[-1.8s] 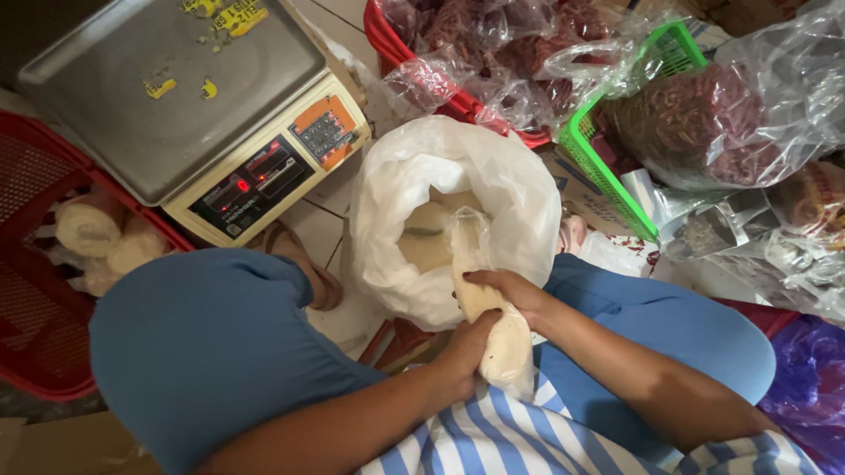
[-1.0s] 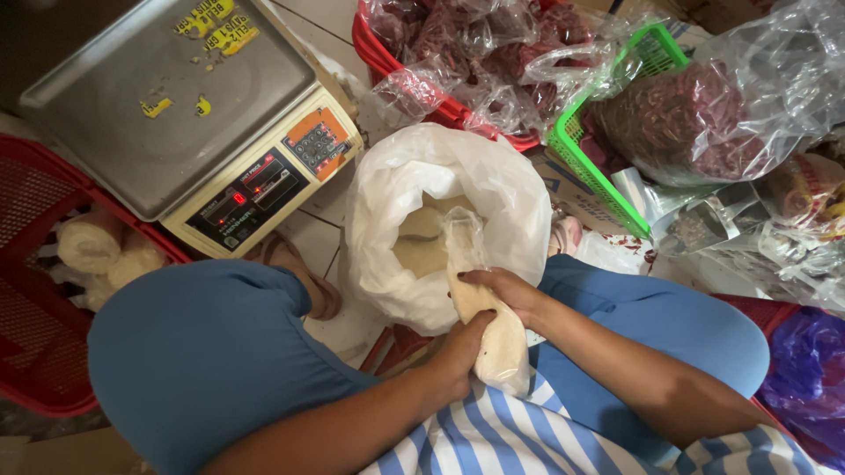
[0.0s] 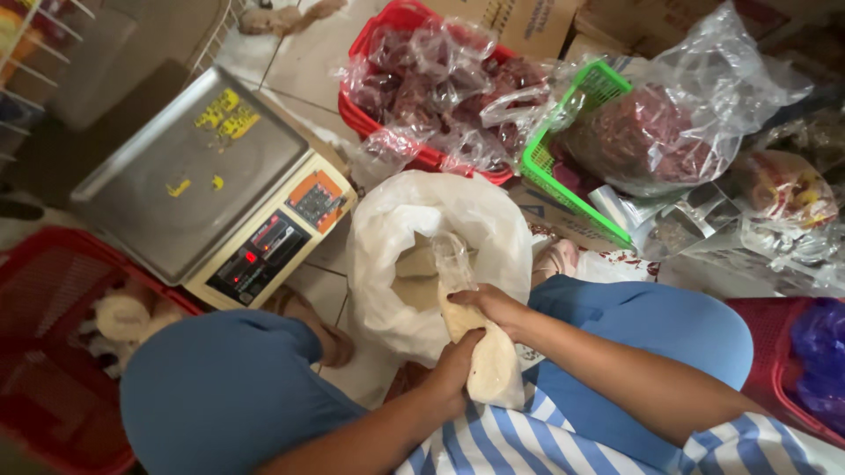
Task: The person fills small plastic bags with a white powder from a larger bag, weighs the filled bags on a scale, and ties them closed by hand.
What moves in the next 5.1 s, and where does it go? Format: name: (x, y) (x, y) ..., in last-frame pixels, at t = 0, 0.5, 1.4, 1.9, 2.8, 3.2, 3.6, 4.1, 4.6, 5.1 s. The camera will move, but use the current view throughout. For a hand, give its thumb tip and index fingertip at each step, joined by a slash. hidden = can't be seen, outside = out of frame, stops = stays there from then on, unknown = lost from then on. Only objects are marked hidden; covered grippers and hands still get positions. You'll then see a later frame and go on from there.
small clear plastic bag of white powder: (482, 343) (491, 332) (500, 306) (505, 306) (475, 302) (479, 302) (471, 309) (411, 269) (120, 140) (149, 162)
left hand: (481, 330)/(495, 336) (489, 320)/(501, 321) (502, 300)/(502, 287) (502, 288)/(497, 267) (480, 283)/(487, 267) (482, 274)/(476, 290) (456, 254)/(452, 268) (376, 191)/(386, 199) (184, 149)/(190, 152) (245, 232)/(221, 229)
right hand: (451, 297)/(447, 300) (460, 279)/(454, 278) (524, 237)/(512, 235) (557, 231)/(545, 231) (502, 276)/(493, 262) (491, 272)/(482, 262) (480, 281)/(476, 274) (412, 212)/(411, 212) (230, 147)/(236, 145) (275, 210)/(258, 168)

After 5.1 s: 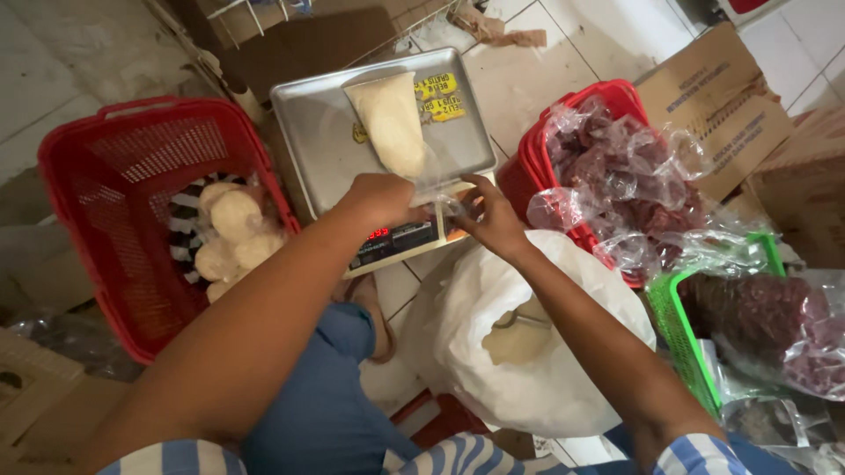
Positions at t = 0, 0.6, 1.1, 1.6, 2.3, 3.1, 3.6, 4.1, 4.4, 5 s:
small clear plastic bag of white powder: (392, 124) (407, 131) (420, 132) (473, 143) (467, 139) (442, 144) (424, 131) (417, 131) (410, 128) (399, 128)
metal scoop: (504, 317) (504, 317) (509, 310) (497, 307) (492, 313) (528, 327) (554, 305) (490, 253) (474, 246) (459, 192)
left hand: (423, 224)/(399, 206) (429, 202)/(416, 190) (435, 221)/(412, 205) (489, 278)/(479, 257) (479, 211)/(459, 194) (466, 217)/(443, 193) (442, 216)/(418, 197) (444, 211)/(427, 196) (435, 202)/(429, 199) (442, 194)/(443, 191)
right hand: (456, 219)/(464, 176) (466, 227)/(478, 197) (540, 343)/(540, 329) (512, 322)/(524, 318) (510, 325)/(513, 325) (552, 352)/(560, 349) (579, 332)/(579, 332) (526, 277)/(525, 280) (508, 266)/(509, 273) (478, 199)/(495, 208)

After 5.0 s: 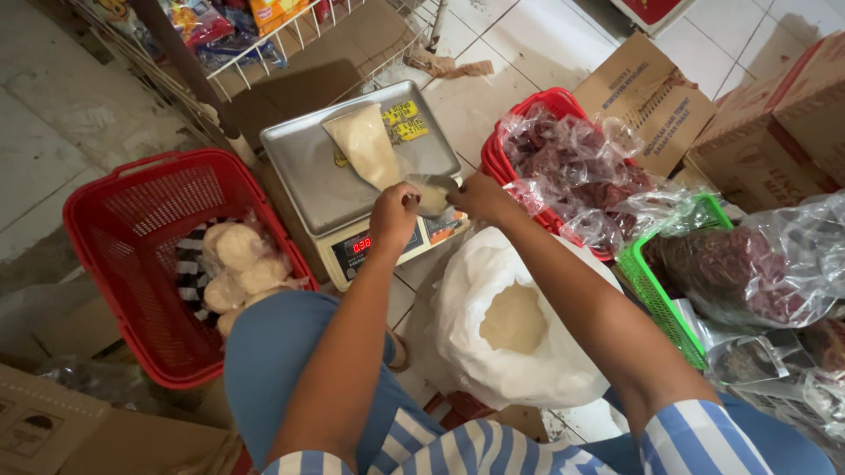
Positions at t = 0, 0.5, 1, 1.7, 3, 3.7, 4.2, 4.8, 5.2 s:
small clear plastic bag of white powder: (366, 145) (368, 141) (383, 144) (429, 145) (385, 148) (381, 152) (379, 149) (387, 150) (388, 159)
metal scoop: (430, 197) (460, 196) (545, 312) (527, 307) (506, 287) (441, 208) (442, 199) (514, 259) (494, 258)
left hand: (414, 198)/(415, 196) (409, 186)/(407, 185) (407, 194)/(396, 195) (461, 234)/(454, 218) (423, 227)/(399, 207) (412, 207)/(404, 209) (410, 203)/(401, 205) (413, 206)/(400, 205) (420, 229)/(391, 215)
right hand: (447, 199)/(464, 205) (481, 200)/(492, 195) (578, 324)/(574, 330) (533, 324)/(546, 310) (536, 302)/(526, 289) (468, 213)/(473, 207) (468, 207)/(474, 202) (545, 279)/(539, 265) (525, 271)/(519, 271)

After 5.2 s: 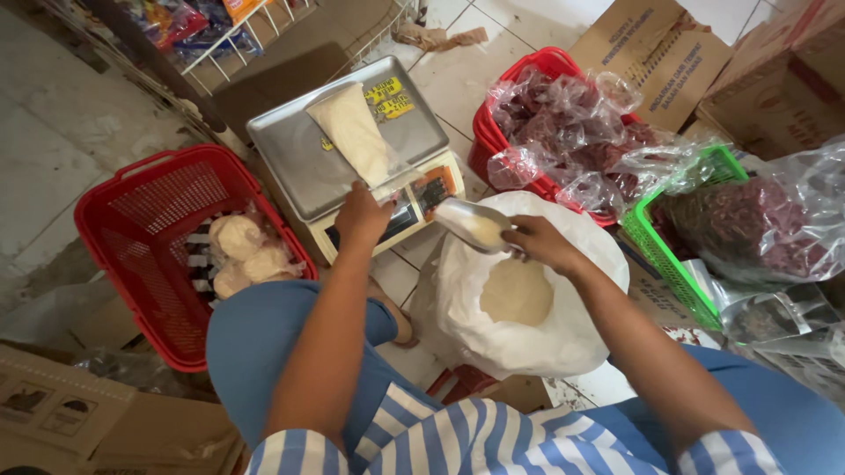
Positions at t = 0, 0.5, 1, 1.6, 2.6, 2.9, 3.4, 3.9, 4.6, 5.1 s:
small clear plastic bag of white powder: (353, 133) (351, 132) (348, 128) (373, 128) (385, 128) (378, 127) (382, 128) (373, 140) (346, 138) (339, 138)
metal scoop: (473, 224) (401, 166) (518, 261) (513, 280) (504, 292) (520, 296) (502, 289) (516, 302) (465, 239) (412, 184)
left hand: (395, 202)/(365, 191) (378, 183)/(371, 185) (392, 193)/(368, 188) (406, 200)/(382, 190) (421, 190)/(401, 188) (428, 197)/(409, 193) (411, 189)/(391, 187) (392, 192)/(370, 188) (383, 196)/(371, 197) (377, 185)/(372, 192)
right hand: (504, 234)/(500, 236) (416, 170)/(422, 162) (553, 259)/(552, 261) (519, 295)/(528, 287) (519, 312)/(523, 302) (521, 305)/(539, 305) (512, 299)/(515, 289) (524, 315)/(517, 310) (498, 250)/(490, 243) (439, 182)/(446, 183)

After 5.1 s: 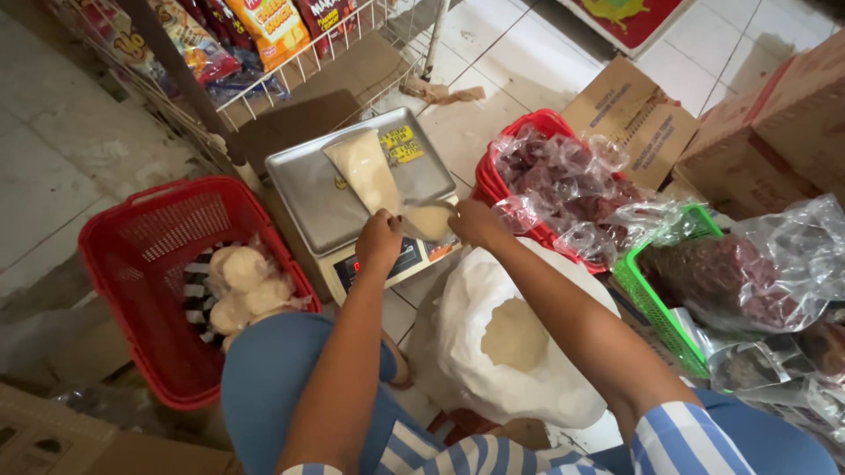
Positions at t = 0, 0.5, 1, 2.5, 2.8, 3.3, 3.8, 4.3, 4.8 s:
small clear plastic bag of white powder: (366, 172) (370, 167) (373, 162) (579, 327) (564, 344) (601, 341) (593, 367) (529, 344) (543, 334)
metal scoop: (428, 219) (428, 208) (443, 224) (526, 359) stops
left hand: (397, 218)/(391, 224) (398, 208)/(390, 214) (407, 216)/(395, 222) (593, 293)/(595, 298) (593, 301)/(594, 305) (595, 358)/(610, 328) (600, 346)/(594, 356) (555, 329)/(537, 331) (560, 323)/(546, 321)
right hand: (454, 219)/(459, 221) (457, 209)/(463, 212) (472, 236)/(467, 235) (561, 359)/(594, 307) (569, 329)/(564, 320) (612, 335)/(604, 322) (639, 289)/(627, 288) (601, 331)/(592, 310) (624, 312)/(621, 323)

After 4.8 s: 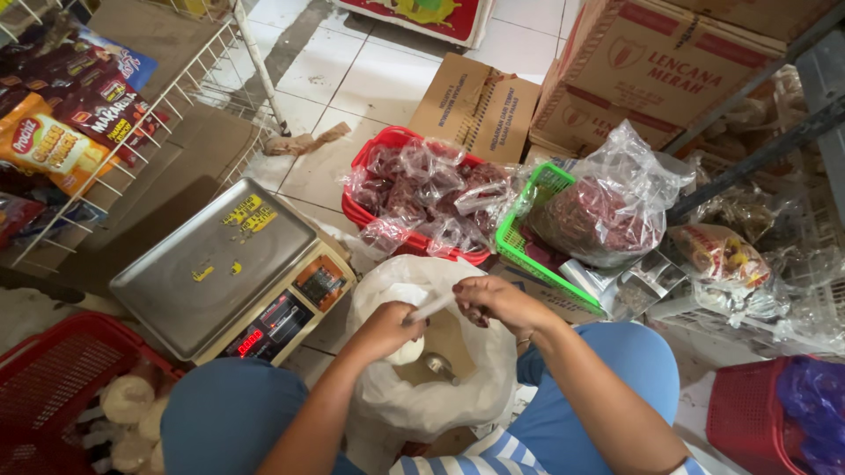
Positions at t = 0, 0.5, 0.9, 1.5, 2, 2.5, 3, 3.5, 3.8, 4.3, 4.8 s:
small clear plastic bag of white powder: (405, 343) (394, 309) (403, 320) (513, 397) (429, 323) (424, 296) (428, 306) (425, 317) (413, 315) (423, 324) (433, 312)
left hand: (422, 325)/(415, 327) (394, 285)/(389, 279) (393, 287)/(392, 282) (467, 344)/(483, 340) (420, 293)/(431, 285) (412, 282)/(410, 276) (420, 293)/(419, 280) (419, 293)/(416, 284) (403, 283)/(399, 283) (414, 287)/(412, 284) (424, 290)/(423, 277)
right hand: (459, 293)/(461, 305) (450, 288)/(447, 299) (439, 298)/(437, 307) (463, 337)/(458, 344) (444, 288)/(439, 285) (425, 305)/(424, 285) (429, 299)/(428, 288) (429, 293)/(427, 288) (419, 297)/(422, 293) (433, 306)/(427, 292) (440, 290)/(441, 285)

